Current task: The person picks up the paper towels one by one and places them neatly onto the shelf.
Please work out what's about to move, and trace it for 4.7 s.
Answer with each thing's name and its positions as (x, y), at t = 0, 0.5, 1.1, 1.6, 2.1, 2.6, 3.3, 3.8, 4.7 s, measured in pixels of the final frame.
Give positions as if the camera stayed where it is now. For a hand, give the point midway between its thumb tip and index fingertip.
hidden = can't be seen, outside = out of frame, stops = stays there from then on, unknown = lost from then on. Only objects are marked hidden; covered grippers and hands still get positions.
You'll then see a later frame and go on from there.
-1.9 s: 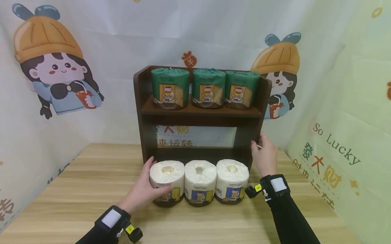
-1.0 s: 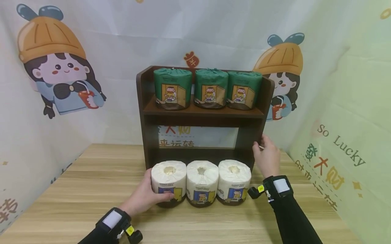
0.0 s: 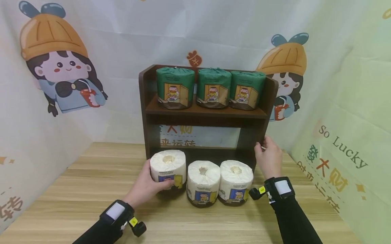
white wrapped paper roll: (169, 171) (170, 169) (171, 171) (173, 169) (173, 167) (172, 163) (169, 157) stops
left hand: (164, 166) (165, 164) (166, 167) (162, 167) (170, 178) (177, 173) (173, 169) (181, 169) (193, 176)

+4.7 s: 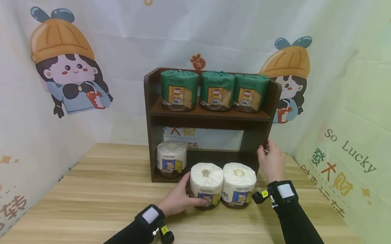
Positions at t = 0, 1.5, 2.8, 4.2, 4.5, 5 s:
white wrapped paper roll: (206, 186) (206, 187) (205, 175) (203, 171) (203, 167) (201, 161)
left hand: (196, 179) (196, 180) (195, 169) (199, 181) (203, 177) (201, 174)

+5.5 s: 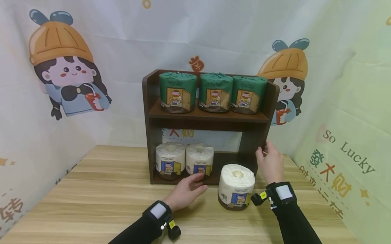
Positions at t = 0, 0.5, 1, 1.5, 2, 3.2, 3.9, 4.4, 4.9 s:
white wrapped paper roll: (236, 187) (236, 187) (236, 187) (236, 186) (237, 186) (237, 185) (234, 176) (233, 175) (232, 173)
left hand: (200, 175) (210, 176) (219, 177) (223, 179) (223, 180) (224, 178) (223, 171) (219, 173) (217, 176)

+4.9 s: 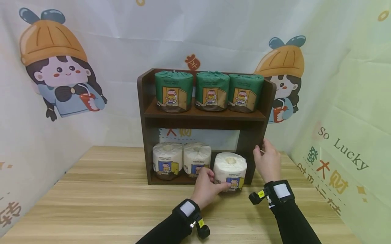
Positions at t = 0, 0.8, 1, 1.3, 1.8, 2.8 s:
white wrapped paper roll: (230, 172) (230, 170) (231, 169) (230, 166) (230, 163) (230, 162)
left hand: (215, 175) (221, 177) (222, 176) (224, 175) (227, 178) (226, 179)

